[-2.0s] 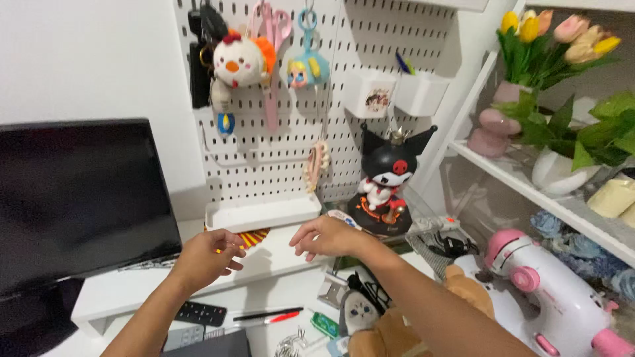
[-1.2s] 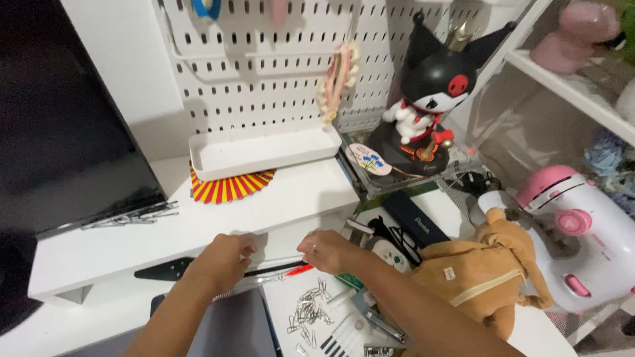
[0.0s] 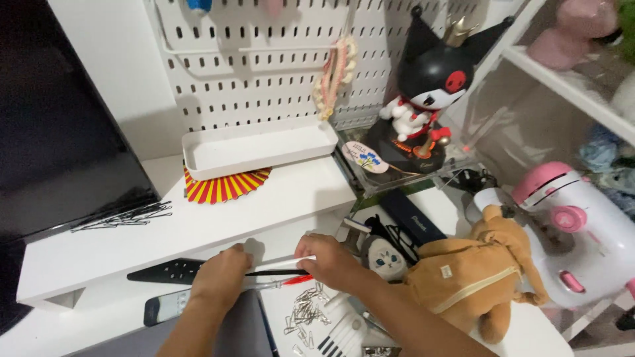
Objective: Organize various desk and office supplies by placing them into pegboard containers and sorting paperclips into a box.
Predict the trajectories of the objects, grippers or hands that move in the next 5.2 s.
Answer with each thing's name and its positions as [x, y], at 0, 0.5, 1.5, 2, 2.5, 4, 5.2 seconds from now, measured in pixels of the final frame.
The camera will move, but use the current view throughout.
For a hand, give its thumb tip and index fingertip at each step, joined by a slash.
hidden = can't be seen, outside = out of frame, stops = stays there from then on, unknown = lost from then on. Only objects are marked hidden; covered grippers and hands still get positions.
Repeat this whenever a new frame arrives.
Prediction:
white stylus pen: [282, 261] [293, 228] [507, 12] outside outside hidden outside
left hand: [240, 267]/[245, 268] [259, 266]/[258, 258] [416, 70]/[421, 51] outside outside outside [240, 245]/[235, 230]
right hand: [300, 265]/[301, 258] [314, 223]/[308, 216] outside outside outside outside [300, 251]/[288, 245]

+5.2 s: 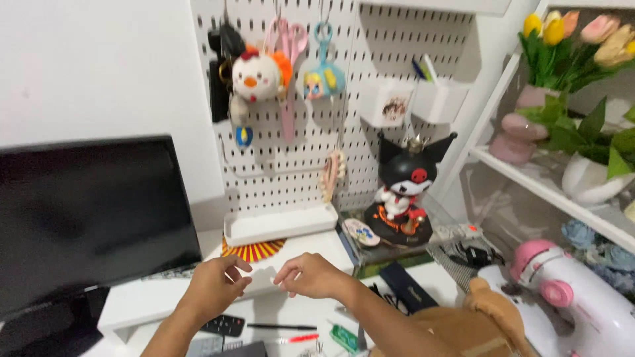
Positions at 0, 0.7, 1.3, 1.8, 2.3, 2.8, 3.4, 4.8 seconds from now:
black pen: [282, 326] [282, 326] [280, 320] [276, 305] [289, 248] [362, 166] [489, 63] [455, 55]
left hand: [248, 282]/[246, 274] [250, 313]/[252, 307] [250, 319]/[253, 313] [243, 310]/[247, 298] [249, 265]/[249, 259] [335, 188]/[336, 183] [446, 102]/[452, 98] [452, 82]/[462, 69]
right hand: [284, 288]/[278, 285] [301, 311]/[299, 308] [294, 318]/[294, 311] [294, 302]/[294, 302] [306, 241]/[306, 246] [403, 151]/[382, 157] [550, 34]/[523, 40] [475, 55]/[477, 54]

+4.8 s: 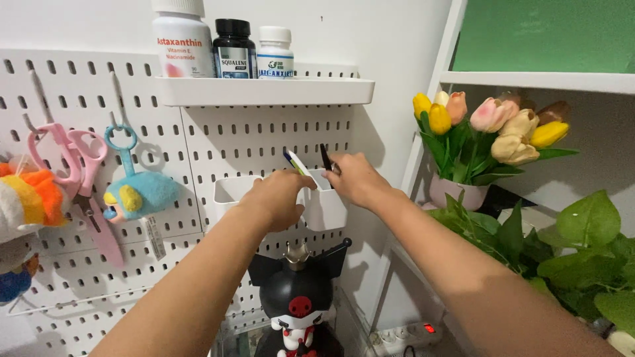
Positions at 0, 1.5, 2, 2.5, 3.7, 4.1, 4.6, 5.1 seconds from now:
left hand: [295, 211]/[313, 190] [130, 249]/[168, 232] outside outside outside outside outside outside
right hand: [324, 173]/[332, 169] [270, 192]/[260, 188] [59, 338]/[49, 332] outside outside outside outside outside

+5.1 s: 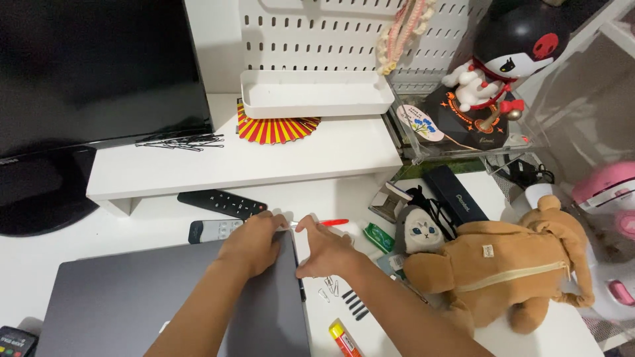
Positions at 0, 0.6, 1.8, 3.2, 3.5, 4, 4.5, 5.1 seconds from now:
short blue pen with black tip: [300, 277] [322, 253] [485, 106] outside outside outside outside hidden
left hand: [275, 245]/[283, 226] [268, 248]/[277, 228] [452, 147]/[448, 132] outside outside outside outside outside
right hand: [300, 278]/[303, 231] [319, 259]/[318, 229] [496, 91]/[484, 108] outside outside outside outside outside

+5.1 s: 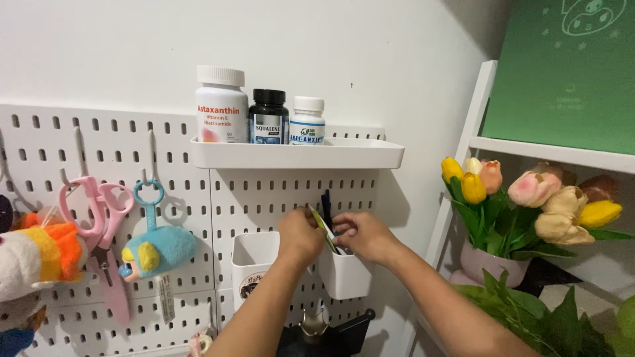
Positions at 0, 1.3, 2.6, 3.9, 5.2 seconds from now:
clear pen with red cap: outside outside outside outside [301, 250]
left hand: [320, 230]/[313, 218] [121, 332]/[135, 304] outside outside outside
right hand: [338, 240]/[335, 223] [234, 305]/[225, 297] outside outside [261, 290]/[269, 271]

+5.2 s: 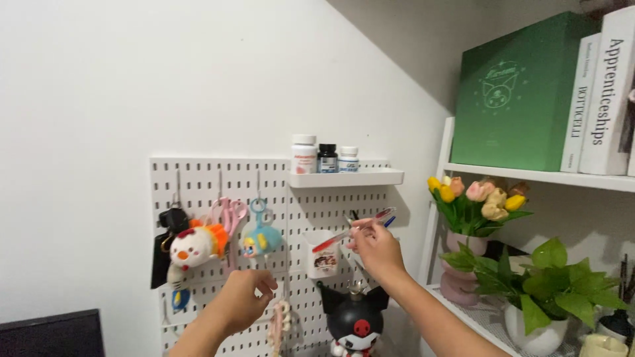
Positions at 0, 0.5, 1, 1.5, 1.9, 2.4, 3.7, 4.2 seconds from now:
clear pen with red cap: [352, 230] [360, 216] [342, 220] [336, 223] [336, 221] [339, 224] [321, 240] hidden
left hand: [264, 296]/[272, 287] [312, 273]/[312, 251] [320, 264]/[319, 240] [320, 254]/[322, 240] [319, 259]/[322, 238] [309, 270]/[311, 248] outside outside
right hand: [354, 231]/[354, 226] [360, 219]/[358, 214] [341, 227]/[342, 218] [336, 229]/[340, 218] [335, 231]/[341, 218] [342, 229]/[345, 216] outside outside

